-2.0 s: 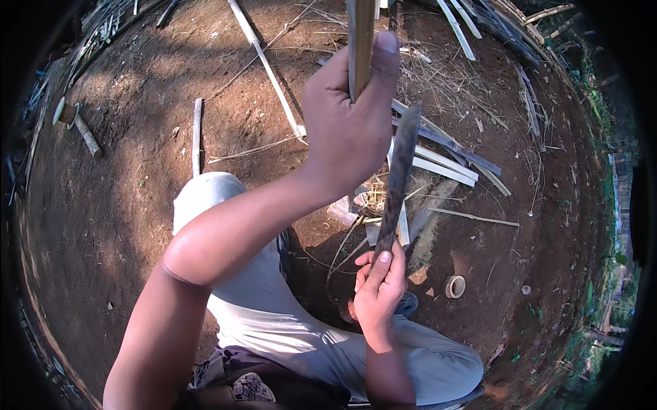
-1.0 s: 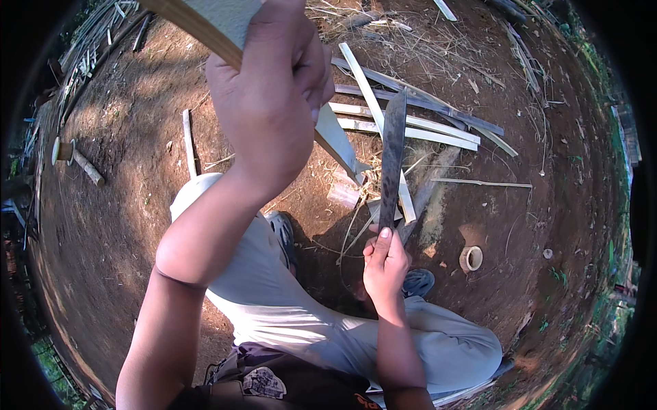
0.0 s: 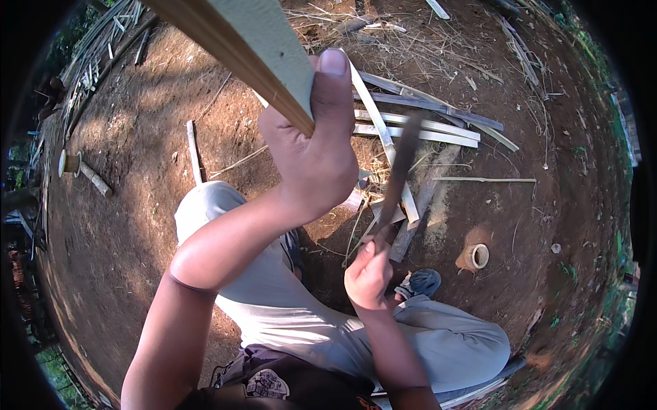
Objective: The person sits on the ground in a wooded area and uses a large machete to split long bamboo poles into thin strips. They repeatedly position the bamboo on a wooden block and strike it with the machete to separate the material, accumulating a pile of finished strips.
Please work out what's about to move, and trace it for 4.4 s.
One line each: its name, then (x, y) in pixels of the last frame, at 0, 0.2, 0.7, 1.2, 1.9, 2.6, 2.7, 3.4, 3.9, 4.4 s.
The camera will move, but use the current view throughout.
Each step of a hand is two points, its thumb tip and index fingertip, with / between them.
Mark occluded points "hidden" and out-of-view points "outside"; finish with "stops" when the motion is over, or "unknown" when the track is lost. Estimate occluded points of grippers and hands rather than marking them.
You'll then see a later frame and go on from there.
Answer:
wide bamboo strip with a dark outer side: (282, 82) (281, 70) (299, 71) (270, 77) (285, 83) (292, 91) (276, 92) (254, 106) (299, 104) (292, 117)
machete with a curved wooden handle: (395, 190) (365, 195) (373, 193) (364, 184) (349, 179) (358, 204) (355, 204) (376, 191) (400, 200) (379, 201)
left hand: (331, 54)/(330, 117) (328, 49)/(327, 109) (339, 49)/(334, 110) (310, 40)/(313, 102) (329, 53)/(322, 116) (331, 68)/(326, 126) (322, 65)/(319, 124) (173, 14)/(190, 51) (251, 24)/(287, 49) (259, 6)/(279, 18)
right hand: (361, 242)/(362, 243) (361, 239)/(359, 241) (364, 231)/(362, 236) (359, 238)/(361, 244) (352, 248)/(356, 251) (356, 247)/(359, 255) (353, 249)/(355, 254) (344, 235)/(361, 232) (361, 230)/(371, 229) (348, 241)/(362, 233)

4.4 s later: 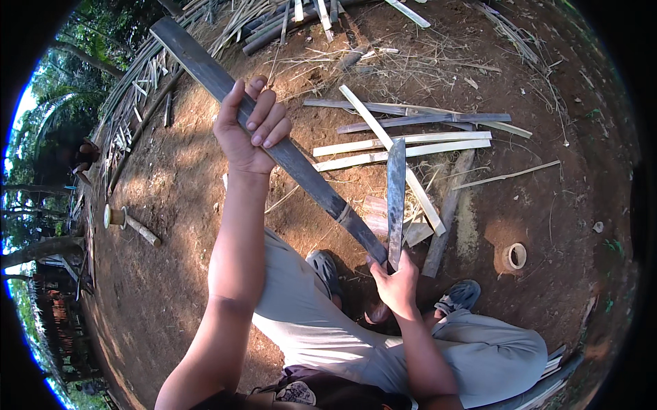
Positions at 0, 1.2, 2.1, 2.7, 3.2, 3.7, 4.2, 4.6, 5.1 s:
wide bamboo strip with a dark outer side: (293, 162) (265, 171) (270, 152) (274, 149) (265, 160) (270, 150) (314, 104) (347, 148) (410, 213)
machete with a curved wooden handle: (395, 220) (342, 229) (371, 234) (377, 236) (353, 231) (347, 228) (389, 220) (385, 233) (397, 253)
left hand: (239, 83)/(255, 89) (278, 147)/(288, 174) (286, 139)/(306, 157) (294, 142)/(309, 161) (278, 140)/(292, 153) (282, 134)/(293, 145) (313, 118)/(318, 129) (329, 113)/(327, 134) (408, 242)/(389, 242)
right hand: (372, 261)/(385, 252) (362, 272)/(363, 269) (370, 270)/(374, 272) (371, 266)/(374, 269) (358, 272)/(362, 272) (360, 271)/(364, 273) (368, 253)/(385, 236) (380, 258)/(387, 263) (392, 253)/(393, 256)

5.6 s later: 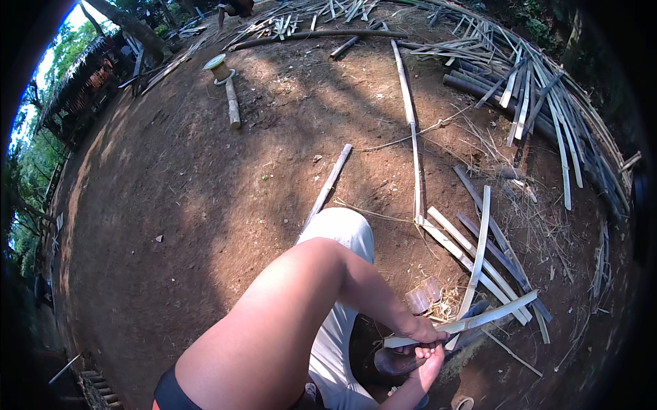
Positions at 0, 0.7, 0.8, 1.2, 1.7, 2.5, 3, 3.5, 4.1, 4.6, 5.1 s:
wide bamboo strip with a dark outer side: (464, 324) (549, 278) (574, 261) (516, 292) (508, 218) (541, 255) (545, 279) (524, 267) (528, 275) (522, 277) (523, 288)
machete with a curved wooden handle: (443, 344) (571, 344) (590, 311) (562, 312) (532, 309) (525, 275) (479, 316) (483, 282) (509, 275) (472, 298) (548, 272)
left hand: (448, 335)/(429, 349) (524, 305)/(520, 304) (543, 296)/(537, 297) (501, 317)/(497, 323) (478, 271)/(473, 278) (513, 303)/(508, 310) (497, 352)/(500, 336) (482, 335)/(485, 314) (481, 346)/(480, 328) (474, 348)/(470, 336) (460, 357)/(466, 341)
right hand: (440, 337)/(435, 344) (544, 353)/(537, 349) (562, 340)/(557, 336) (550, 337)/(543, 348) (526, 327)/(514, 342) (525, 318)/(529, 316) (497, 338)/(506, 340) (510, 304)/(513, 308) (522, 307)/(523, 308) (517, 304)/(518, 306) (537, 309)/(537, 306)

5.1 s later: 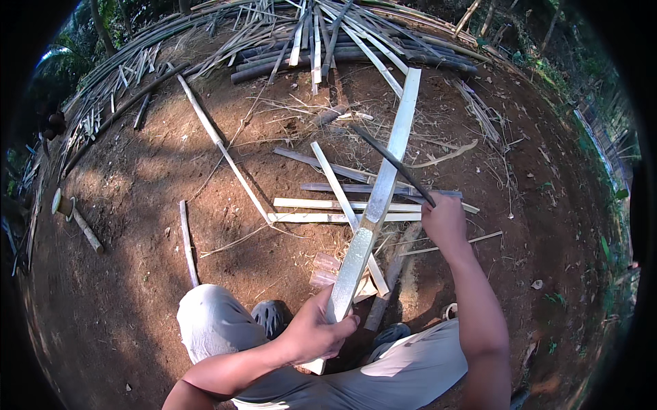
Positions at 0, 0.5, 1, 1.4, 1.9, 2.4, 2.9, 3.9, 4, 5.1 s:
wide bamboo strip with a dark outer side: (373, 217) (372, 233) (417, 229) (427, 212) (392, 224) (337, 208) (350, 232) (372, 249) (377, 256) (363, 196)
machete with a curved wooden handle: (406, 174) (379, 203) (472, 184) (475, 179) (447, 181) (321, 275) (382, 173) (413, 176) (439, 163) (337, 255)
left hand: (360, 318)/(357, 299) (349, 336)/(342, 322) (347, 358)/(342, 344) (354, 339)/(350, 332) (361, 289)/(359, 293) (342, 284)/(338, 282) (345, 303)/(339, 298) (341, 333)/(339, 325) (342, 336)/(340, 327) (368, 273)/(357, 261)
right hand: (422, 211)/(421, 208) (423, 205)/(424, 201) (456, 194)/(457, 204) (452, 172)/(457, 191) (416, 179)/(423, 199) (357, 265)/(361, 261) (412, 205)/(409, 207) (437, 196)/(438, 194) (448, 198)/(449, 197) (382, 237)/(385, 237)

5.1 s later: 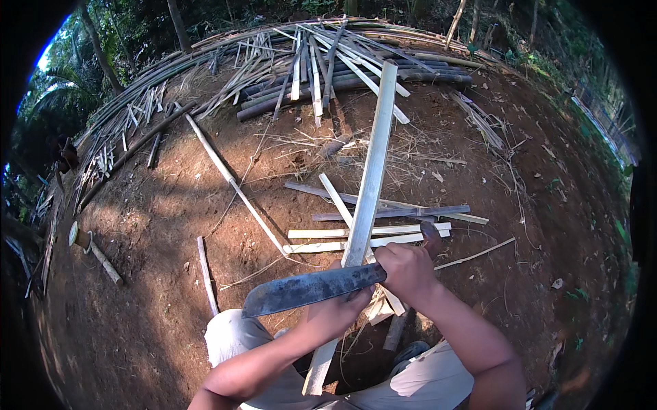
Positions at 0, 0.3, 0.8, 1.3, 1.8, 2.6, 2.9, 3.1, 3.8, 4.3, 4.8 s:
wide bamboo strip with a dark outer side: (362, 223) (357, 242) (359, 247) (381, 262) (385, 275) (285, 190) (274, 174) (276, 159) (247, 189) (237, 261) (255, 266)
machete with a curved wooden handle: (344, 281) (367, 230) (347, 260) (440, 181) (443, 193) (383, 224) (376, 225) (396, 209) (376, 228) (363, 281) (364, 288)
left hand: (373, 295)/(362, 284) (368, 297)/(357, 294) (365, 302)/(354, 295) (375, 332)/(368, 324) (371, 338)/(362, 327) (300, 228)/(321, 226) (300, 232)/(308, 226) (243, 251)/(247, 233) (91, 205)/(130, 196) (127, 183)/(150, 222) (210, 197)/(223, 236)
right hand: (385, 260)/(388, 260) (404, 248)/(406, 249) (390, 261)/(394, 259) (443, 212)/(444, 213) (453, 213)/(455, 216) (359, 253)/(357, 262) (350, 262)/(354, 263) (370, 239)/(373, 240) (365, 262)/(370, 262) (356, 301)/(358, 298) (357, 300)/(356, 295)

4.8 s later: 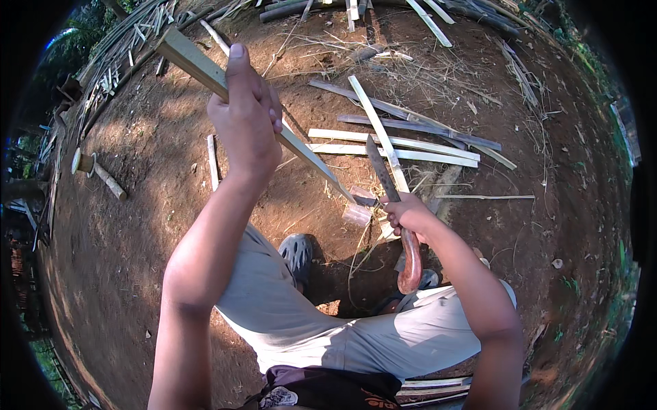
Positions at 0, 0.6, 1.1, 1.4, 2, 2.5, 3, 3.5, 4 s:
wide bamboo strip with a dark outer side: (287, 138) (306, 121) (318, 110) (326, 106) (321, 97) (340, 103) (324, 101) (308, 93) (338, 107)
machete with a curved wooden handle: (392, 197) (401, 204) (348, 181) (360, 188) (366, 194) (386, 197) (375, 210) (365, 193) (369, 202)
left hand: (241, 49)/(250, 101) (282, 49)/(301, 100) (262, 72)/(305, 92) (280, 78)/(323, 96) (286, 74)/(328, 102) (349, 76)/(363, 110) (337, 75)/(351, 116) (272, 49)/(325, 92) (281, 70)/(339, 111)
right hand: (384, 208)/(382, 203) (387, 227)/(383, 216) (358, 230)/(349, 234) (363, 229)/(362, 235) (369, 228)/(372, 236) (379, 227)/(377, 244) (376, 232)/(375, 247) (367, 230)/(369, 244) (368, 234)/(370, 248)

